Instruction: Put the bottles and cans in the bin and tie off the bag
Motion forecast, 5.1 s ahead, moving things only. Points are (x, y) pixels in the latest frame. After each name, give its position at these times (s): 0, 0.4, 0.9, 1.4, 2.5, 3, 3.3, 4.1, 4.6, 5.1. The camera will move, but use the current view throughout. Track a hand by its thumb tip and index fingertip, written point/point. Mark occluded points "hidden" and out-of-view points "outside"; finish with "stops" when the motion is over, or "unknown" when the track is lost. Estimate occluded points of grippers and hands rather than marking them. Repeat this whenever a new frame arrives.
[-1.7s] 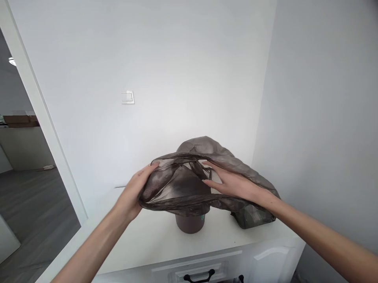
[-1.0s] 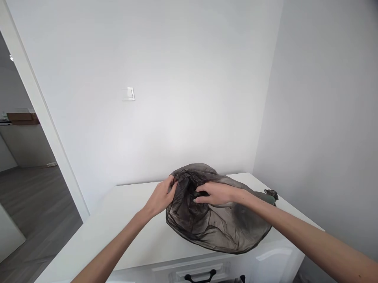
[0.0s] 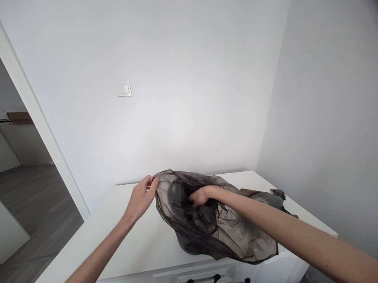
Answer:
small brown bin: (192, 224) (192, 224) (192, 224) (195, 219) (222, 179) (240, 177) (243, 176) stops
dark plastic bin liner: (213, 219) (216, 221) (198, 211) (194, 213) (221, 171) (240, 170) stops
translucent black trash bag: (269, 201) (269, 201) (269, 201) (269, 201) (269, 201) (269, 201) (269, 201) (269, 201) (269, 201) (270, 214)
left hand: (158, 177)/(155, 187) (187, 197)/(189, 187) (168, 189)/(173, 180) (181, 248)/(177, 209) (159, 235)/(159, 221) (159, 234)/(158, 221) (160, 234)/(159, 221) (160, 235)/(159, 222) stops

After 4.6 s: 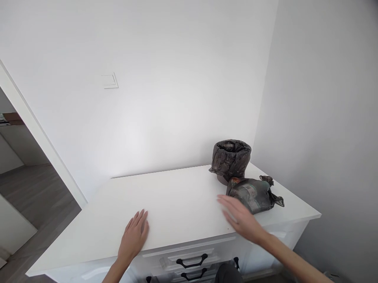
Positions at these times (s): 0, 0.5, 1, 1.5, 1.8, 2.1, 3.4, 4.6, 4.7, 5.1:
translucent black trash bag: (253, 195) (249, 197) (197, 196) (186, 197) (186, 198) (187, 197) (180, 206) (179, 206) (179, 205) (183, 208)
left hand: (147, 224)/(147, 212) (146, 224)/(146, 212) (146, 224)/(146, 213) (147, 224)/(147, 211) (147, 223)/(147, 212) (146, 223)/(147, 212) (177, 222)/(177, 216) (161, 224)/(162, 214) (163, 224)/(165, 215) (177, 233)/(181, 227)
right hand: (225, 212)/(217, 200) (267, 190)/(265, 188) (223, 209)/(219, 204) (213, 200)/(211, 200) (209, 207)/(208, 209) (210, 209)/(207, 201) (190, 230)/(191, 226) (189, 220)/(191, 227) (191, 219)/(194, 226) (194, 231)/(186, 225)

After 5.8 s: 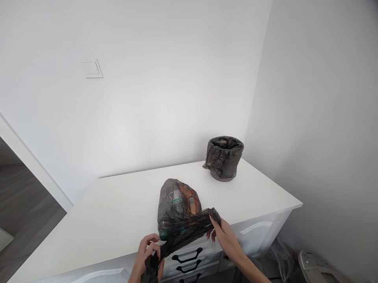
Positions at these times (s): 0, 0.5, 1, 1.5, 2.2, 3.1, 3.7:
translucent black trash bag: (180, 212) (179, 212) (177, 209) (179, 203) (180, 202) (173, 209) (172, 212)
clear bottle with teal cap: hidden hidden hidden hidden hidden (121, 179) (117, 191)
left hand: (163, 260)/(160, 257) (183, 249)/(195, 233) (177, 233)/(168, 214) (175, 224)/(188, 214) (177, 206)/(185, 207) (110, 170)/(107, 168) (117, 179)/(112, 178)
right hand: (210, 215)/(207, 225) (206, 226)/(205, 235) (191, 226)/(183, 218) (202, 204)/(198, 213) (204, 200)/(203, 209) stops

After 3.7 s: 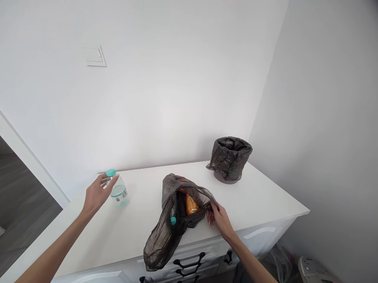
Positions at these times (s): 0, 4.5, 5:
translucent black trash bag: (176, 214) (176, 216) (183, 208)
orange soda can: (191, 204) hidden (89, 231)

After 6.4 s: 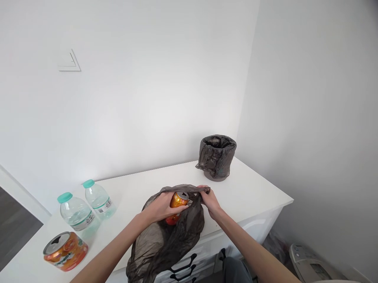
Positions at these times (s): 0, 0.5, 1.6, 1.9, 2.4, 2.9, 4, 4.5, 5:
translucent black trash bag: (168, 232) (185, 218) (188, 231) (179, 249) (169, 251) (183, 245) (180, 243) (185, 227) (178, 230)
orange soda can: (178, 204) (155, 195) (119, 208) (113, 210) stops
left hand: (184, 207)/(181, 197) (157, 191)/(153, 178) (124, 201)/(115, 193) (138, 222)/(135, 207) (129, 219)/(128, 214) (153, 236)/(160, 232) (177, 265)/(184, 234) (168, 219)/(170, 204) (160, 268)/(171, 236)
right hand: (198, 189)/(198, 189) (211, 193)/(210, 191) (235, 209)/(216, 188) (232, 228)/(213, 196) outside/(163, 273) (198, 205)/(199, 199) (208, 215)/(205, 207) (220, 203)/(222, 185) (223, 242)/(210, 209)

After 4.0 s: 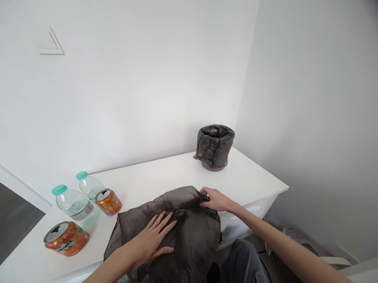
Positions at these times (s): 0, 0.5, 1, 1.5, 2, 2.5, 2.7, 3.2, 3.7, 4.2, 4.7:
translucent black trash bag: (174, 232) (179, 217) (173, 219) (175, 219) (172, 212) (172, 207) (178, 205) (179, 205) (167, 214) stops
left hand: (171, 252)/(179, 224) (163, 210)/(165, 195) (155, 255)/(165, 226) (144, 217)/(149, 215) (172, 252)/(179, 229) (147, 192)/(147, 186) (180, 198)/(183, 188) (158, 208)/(162, 196) (178, 243)/(188, 240) (169, 243)/(177, 219) (155, 222)/(158, 211)
right hand: (202, 205)/(200, 197) (214, 194)/(217, 175) (216, 230)/(204, 199) (217, 199)/(215, 204) (210, 192)/(211, 197) (213, 194)/(210, 187) (200, 195)/(195, 184) (212, 198)/(210, 186) (167, 195)/(172, 184) (172, 214)/(165, 205) (179, 210)/(183, 218)

